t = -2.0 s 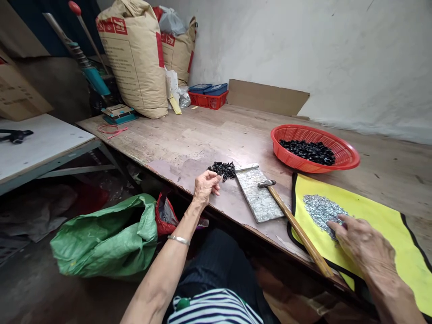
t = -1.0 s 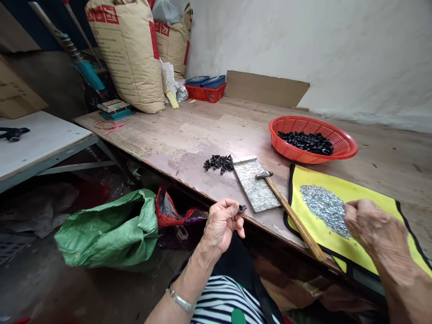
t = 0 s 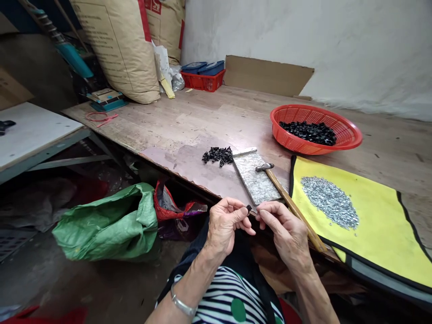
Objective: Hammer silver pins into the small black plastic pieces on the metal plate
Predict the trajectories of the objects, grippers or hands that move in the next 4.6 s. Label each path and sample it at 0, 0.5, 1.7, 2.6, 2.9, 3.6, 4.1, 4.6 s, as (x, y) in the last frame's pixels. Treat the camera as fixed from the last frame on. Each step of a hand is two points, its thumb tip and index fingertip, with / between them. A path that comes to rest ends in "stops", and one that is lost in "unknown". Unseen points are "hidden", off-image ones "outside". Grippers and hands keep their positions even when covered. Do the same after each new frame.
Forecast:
wooden-handled hammer: (286, 197) (286, 197) (286, 197) (286, 197) (285, 198) (277, 207) (277, 203) (269, 208)
small black plastic piece: (248, 209) (246, 214) (242, 211) (250, 204) (246, 191) (245, 185) stops
tiny silver pin: (254, 211) hidden (243, 210) hidden hidden hidden hidden hidden
left hand: (249, 208)/(243, 208) (241, 202)/(243, 212) (246, 212)/(244, 213) (252, 203)/(246, 203) (249, 189)/(243, 188) (247, 186)/(243, 185) stops
right hand: (261, 211)/(259, 213) (255, 212)/(252, 216) (247, 211)/(249, 212) (267, 201)/(268, 201) (284, 201)/(287, 200) (276, 210)/(277, 214) (279, 211)/(277, 209) (279, 211)/(278, 203)

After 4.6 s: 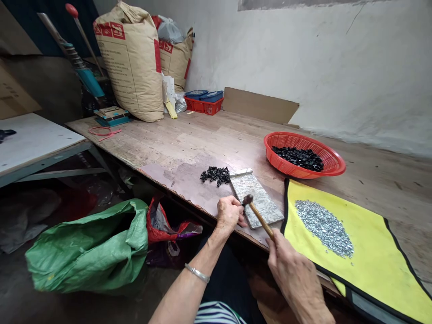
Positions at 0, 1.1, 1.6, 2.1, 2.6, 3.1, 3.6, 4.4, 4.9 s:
small black plastic piece: (242, 206) (246, 229) (252, 238) (247, 235) hidden hidden hidden hidden hidden
small black plastic piece: hidden hidden hidden hidden hidden hidden (222, 200) (249, 249) (250, 231)
tiny silver pin: hidden (248, 228) (252, 237) (247, 233) hidden hidden hidden hidden hidden
left hand: (247, 206)/(242, 206) (247, 230)/(242, 233) (252, 239)/(246, 241) (247, 236)/(241, 237) (235, 226)/(233, 226) (224, 184)/(221, 183) (223, 199)/(217, 200) (251, 250)/(242, 245) (252, 233)/(247, 231)
right hand: (278, 236)/(276, 227) (275, 232)/(272, 233) (258, 239)/(251, 239) (251, 234)/(248, 241) (305, 157)/(304, 164) (318, 220)/(322, 219) (282, 228)/(280, 226) (312, 224)/(311, 222) (330, 225)/(322, 225)

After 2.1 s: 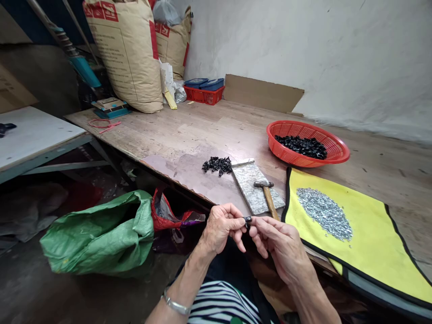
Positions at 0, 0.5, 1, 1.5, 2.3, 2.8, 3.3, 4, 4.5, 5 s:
small black plastic piece: hidden hidden hidden (223, 188) (250, 233) (251, 217) (263, 221) (258, 224) (256, 227) (252, 233)
tiny silver pin: hidden hidden hidden hidden hidden hidden (280, 223) (260, 223) hidden hidden
left hand: (248, 221)/(242, 222) (236, 213)/(234, 213) (225, 174)/(222, 173) (225, 187)/(219, 188) (252, 234)/(243, 230) (253, 218)/(248, 217) (267, 222)/(259, 219) (259, 225)/(256, 223) (257, 228)/(256, 228) (254, 231)/(253, 230)
right hand: (252, 219)/(249, 226) (308, 145)/(306, 151) (318, 207)/(321, 206) (283, 213)/(280, 212) (312, 210)/(310, 208) (329, 211)/(321, 212) (291, 223)/(287, 225) (263, 227)/(264, 229) (259, 228)/(261, 230) (254, 232)/(255, 229)

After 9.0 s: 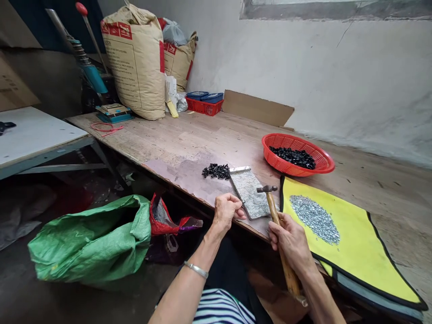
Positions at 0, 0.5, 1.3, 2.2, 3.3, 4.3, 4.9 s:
wooden-handled hammer: (277, 225) (272, 212) stops
small black plastic piece: (242, 205) (243, 218) (248, 222) (248, 224) hidden hidden hidden
pile of black plastic pieces: (216, 171) (216, 171) (216, 171) (216, 171) (217, 170) (217, 182) (215, 179)
left hand: (242, 203)/(240, 203) (243, 217)/(239, 219) (245, 222)/(247, 227) (249, 225)/(248, 229) (227, 169)/(231, 167) (220, 172)/(218, 169) (242, 195)/(245, 200)
right hand: (269, 219)/(268, 214) (258, 223)/(253, 216) (249, 226)/(248, 219) (253, 222)/(249, 224) (238, 204)/(238, 193) (228, 188)/(225, 187) (248, 201)/(249, 205)

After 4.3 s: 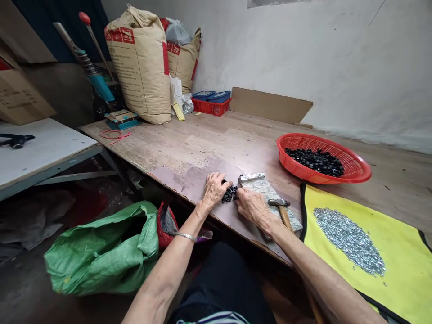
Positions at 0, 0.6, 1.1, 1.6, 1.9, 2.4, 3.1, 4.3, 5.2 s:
wooden-handled hammer: (290, 230) (290, 230) (290, 230) (290, 230) (290, 230) (290, 230) (290, 230) (301, 252) (297, 247)
small black plastic piece: hidden (263, 219) (278, 294) (275, 271) (261, 237) (273, 224) (269, 235) (268, 234) (260, 219)
tiny silver pin: hidden hidden hidden hidden hidden (342, 240) (270, 233) hidden hidden
left hand: (231, 181)/(229, 177) (259, 218)/(263, 222) (279, 287)/(284, 288) (277, 269)/(276, 266) (266, 239)/(261, 236) (279, 227)/(268, 222) (274, 239)/(269, 237) (272, 233)/(264, 231) (263, 223)/(259, 220)
right hand: (241, 200)/(237, 198) (268, 225)/(268, 230) (295, 296)/(278, 298) (361, 253)/(361, 251) (360, 246)/(355, 249) (342, 237)/(341, 238) (272, 233)/(272, 231) (287, 232)/(288, 229) (298, 253)/(295, 252)

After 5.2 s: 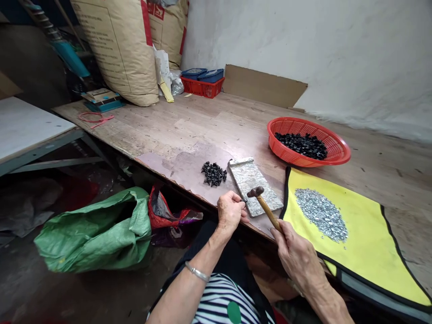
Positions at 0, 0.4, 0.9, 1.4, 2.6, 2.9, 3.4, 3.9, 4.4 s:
wooden-handled hammer: (275, 222) (269, 225) (286, 222) (274, 223) (279, 219) (271, 216) stops
small black plastic piece: (244, 200) (242, 201) (244, 201) (245, 202) (245, 202) (239, 214) (243, 223) (241, 222) hidden
tiny silver pin: hidden hidden hidden hidden hidden (241, 212) (245, 222) hidden hidden
left hand: (247, 203)/(243, 201) (245, 204)/(242, 201) (245, 205)/(242, 201) (245, 204)/(243, 201) (245, 204)/(241, 201) (242, 216)/(235, 216) (244, 227)/(237, 227) (243, 225)/(238, 224) (231, 213)/(229, 215)
right hand: (275, 227)/(273, 227) (275, 228)/(271, 228) (280, 228)/(281, 217) (277, 228)/(276, 217) (271, 217)/(272, 211) (271, 214)/(270, 215) (253, 223)/(245, 220) (242, 219)/(245, 228) (306, 152)/(303, 158)

